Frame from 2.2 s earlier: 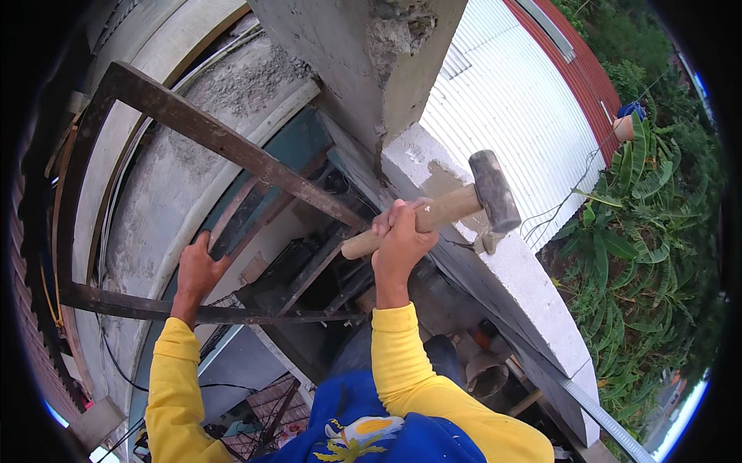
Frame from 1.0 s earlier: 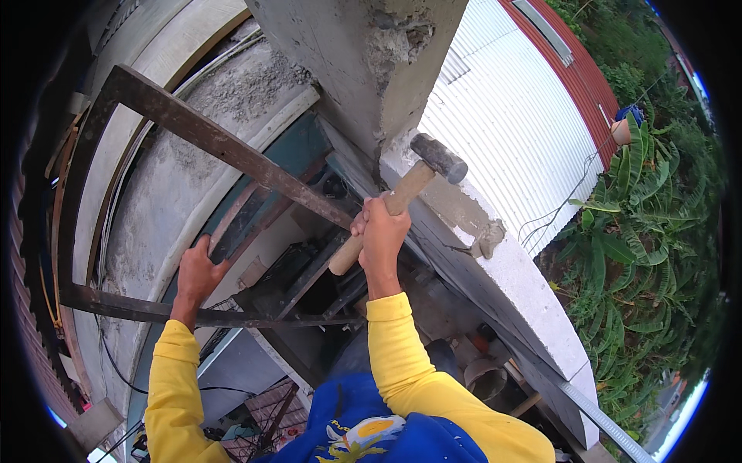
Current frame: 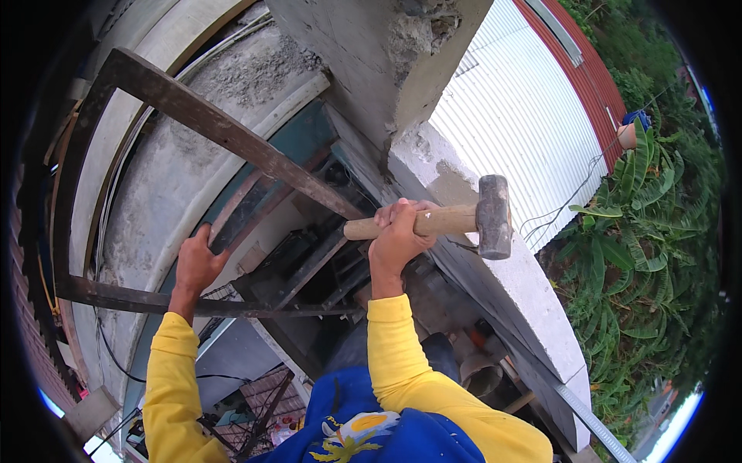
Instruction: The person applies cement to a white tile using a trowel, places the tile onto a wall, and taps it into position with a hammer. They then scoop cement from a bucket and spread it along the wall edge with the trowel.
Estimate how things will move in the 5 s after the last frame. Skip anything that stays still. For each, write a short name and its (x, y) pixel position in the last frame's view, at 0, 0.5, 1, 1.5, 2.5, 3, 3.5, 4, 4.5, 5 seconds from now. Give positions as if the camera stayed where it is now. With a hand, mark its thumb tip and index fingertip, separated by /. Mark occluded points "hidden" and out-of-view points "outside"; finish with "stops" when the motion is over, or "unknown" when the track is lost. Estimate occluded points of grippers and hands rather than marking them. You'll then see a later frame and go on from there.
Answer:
wooden-handled sledge hammer: (445, 220) (407, 178) (415, 189) (448, 223) (518, 371) (506, 381) (464, 390) (437, 401) (435, 401) (491, 341)
left hand: (224, 247)/(210, 230) (224, 243)/(210, 225) (222, 245)/(209, 228) (231, 240)/(209, 223) (470, 178)/(453, 143) (428, 181)/(408, 155) (411, 201)/(432, 183) (523, 364)/(532, 368) (492, 393)/(494, 385) (469, 386)/(467, 376)
right hand: (409, 200)/(410, 206) (377, 177)/(379, 183) (381, 191)/(385, 193) (413, 233)/(420, 237) (500, 392)/(507, 386) (496, 398)/(503, 395) (463, 417)/(467, 414) (437, 412)/(430, 412) (449, 407)/(443, 407) (502, 352)/(498, 350)

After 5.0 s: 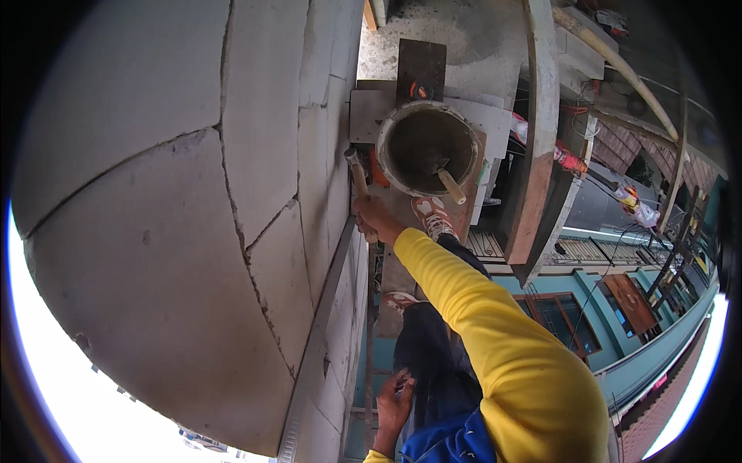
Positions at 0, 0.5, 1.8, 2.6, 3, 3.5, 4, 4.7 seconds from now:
wooden-handled sledge hammer: (361, 185) (356, 145) (356, 145) hidden hidden hidden hidden hidden
cement bucket: (427, 148) (427, 148) (438, 239) (392, 355) (379, 363) (382, 400) (382, 449) outside
wooden-handled trowel: (443, 174) (443, 174) (437, 244) (380, 365) (361, 360) (358, 386) (357, 437) outside
left hand: (412, 379)/(405, 370) (401, 315)/(399, 309) (408, 290)/(402, 273) (383, 390)/(376, 373) (388, 393)/(381, 379) (411, 417)/(406, 409) (412, 459)/(405, 454) outside
right hand: (352, 204)/(356, 207) (347, 202)/(351, 190) (468, 267)/(464, 256) (410, 373)/(408, 361) (389, 368)/(382, 352) (381, 392)/(371, 380) (360, 439)/(352, 438) outside

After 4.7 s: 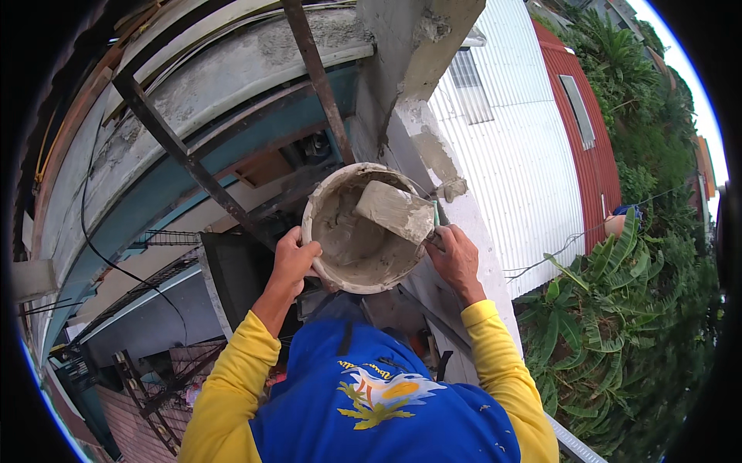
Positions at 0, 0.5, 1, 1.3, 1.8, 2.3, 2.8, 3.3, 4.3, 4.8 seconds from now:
cement bucket: (364, 228) (335, 241) (322, 267) (336, 259) (354, 223) (347, 216) (344, 225) (319, 269) (331, 267) (328, 270)
wooden-handled trowel: (408, 218) (445, 114) (456, 98) (465, 73) (397, 218) (370, 176) (435, 136) (450, 83) (448, 94) (462, 66)
left hand: (320, 249)/(321, 236) (297, 275)/(295, 260) (295, 305)/(289, 292) (308, 299)/(301, 285) (334, 270)/(328, 254) (335, 264)/(327, 247) (319, 274)/(313, 262) (302, 312)/(293, 302) (316, 310)/(305, 299) (313, 313)/(302, 301)
right hand: (428, 244)/(437, 229) (461, 135)/(469, 127) (471, 113)/(474, 107) (483, 96)/(485, 89) (427, 214)/(421, 207) (405, 175)/(393, 160) (455, 145)/(456, 133) (465, 99)/(467, 90) (466, 108)/(469, 98) (476, 88)/(479, 79)

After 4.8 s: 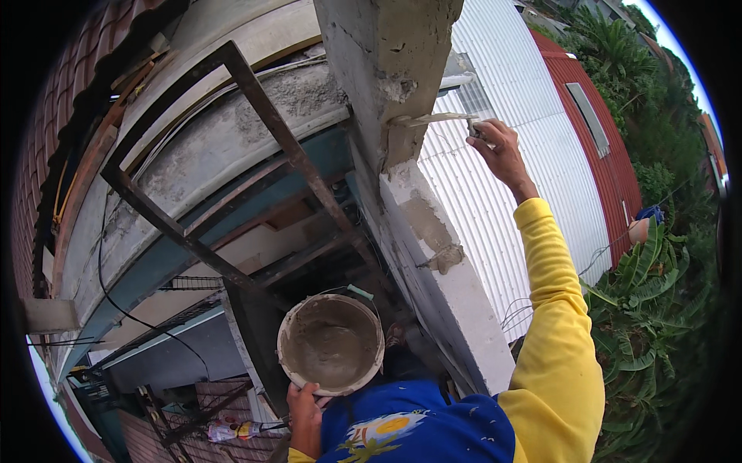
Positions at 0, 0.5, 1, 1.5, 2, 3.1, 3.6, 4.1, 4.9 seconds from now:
cement bucket: (330, 344) (332, 341) (340, 337) (343, 330) (345, 319) (339, 299) (308, 332) (305, 329) (305, 335)
wooden-handled trowel: (450, 118) (449, 125) (444, 119) (482, 97) (383, 303) (437, 209) (434, 193) (464, 242) (446, 216)
left hand: (315, 385)/(306, 372) (318, 383)/(309, 370) (325, 378)/(317, 365) (322, 370)/(317, 356) (325, 360)/(320, 344) (307, 342)/(304, 325) (290, 368)/(285, 357) stops
right hand: (468, 143)/(472, 131) (473, 143)/(473, 136) (471, 136)/(475, 123) (501, 123)/(504, 112) (410, 321)/(418, 314) (443, 252)/(450, 242) (455, 231)/(455, 216) (464, 287)/(477, 274) (443, 252)/(455, 246)

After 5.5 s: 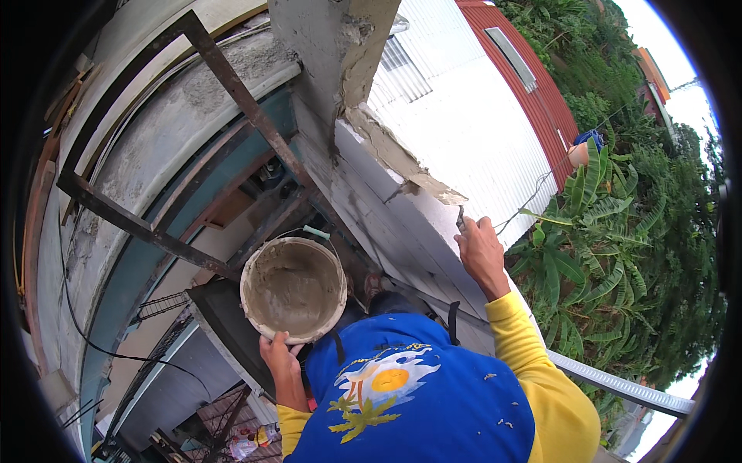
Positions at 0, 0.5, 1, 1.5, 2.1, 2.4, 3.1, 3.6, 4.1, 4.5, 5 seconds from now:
cement bucket: (293, 289) (299, 283) (303, 274) (289, 287) (303, 283) (320, 277) (356, 275) (373, 277) (365, 269) (342, 273) (328, 273)
wooden-handled trowel: (448, 196) (461, 216) (441, 222) (389, 195) (419, 225) (406, 270) (352, 269) (369, 284) (446, 246) (454, 217) (486, 261)
left hand: (284, 332)/(275, 322) (282, 325)/(271, 312) (282, 315)/(272, 301) (273, 328)/(262, 314) (283, 324)/(274, 310) (299, 315)/(291, 302) (331, 311)/(322, 289) (341, 309)/(332, 281) (328, 303)/(323, 286) (310, 307)/(305, 294) (297, 306)/(291, 292)
right hand: (455, 235)/(463, 216) (451, 254)/(462, 239) (432, 247)/(426, 250) (373, 219)/(365, 231) (401, 242)/(412, 239) (399, 301)/(407, 295) (371, 280)/(379, 287) (376, 293)/(384, 296) (457, 280)/(459, 278) (463, 254)/(471, 239) (482, 299)/(493, 285)

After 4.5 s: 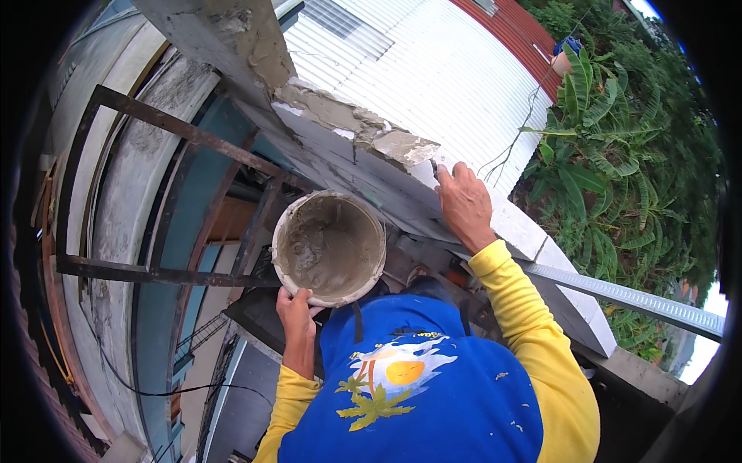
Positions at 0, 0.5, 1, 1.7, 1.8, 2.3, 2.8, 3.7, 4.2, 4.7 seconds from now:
cement bucket: (329, 248) (319, 253) (317, 247) (320, 251) (321, 251) (317, 252) (303, 262) (326, 260) (362, 256) (372, 248)
wooden-handled trowel: (420, 154) (473, 190) (489, 206) (466, 177) (470, 179) (451, 235) (372, 199) (439, 244) (392, 243) (402, 248)
left hand: (308, 291)/(301, 280) (298, 294)/(290, 281) (293, 287)/(286, 272) (296, 289)/(289, 276) (297, 289)/(291, 276) (294, 291)/(286, 277) (286, 304)/(276, 292) (306, 300)/(295, 287) (345, 300)/(335, 282) (349, 294)/(341, 282)
right hand: (443, 190)/(446, 171) (480, 232)/(488, 214) (483, 243)/(495, 233) (480, 218)/(487, 202) (490, 216)/(493, 199) (434, 262)/(449, 259) (357, 227)/(373, 208) (430, 262)/(444, 251) (410, 270)/(416, 261) (432, 257)/(438, 270)

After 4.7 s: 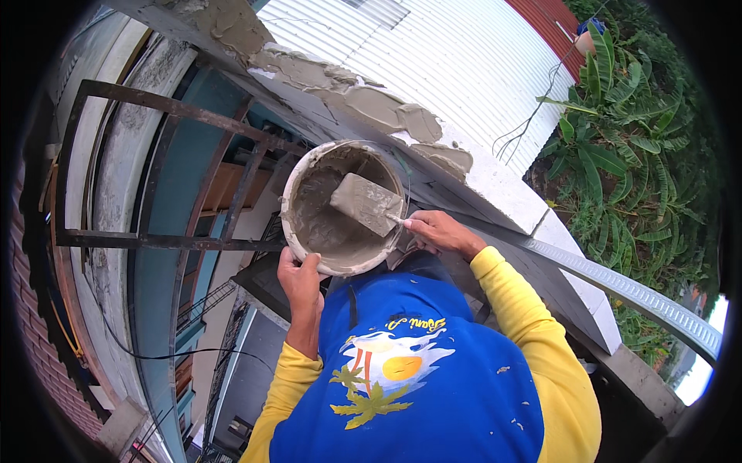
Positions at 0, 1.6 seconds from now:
cement bucket: (344, 208) (322, 216)
wooden-handled trowel: (377, 210) (489, 192)
left hand: (317, 256)/(310, 244) (291, 252)/(286, 239)
right hand: (408, 221)/(417, 236) (480, 217)/(475, 218)

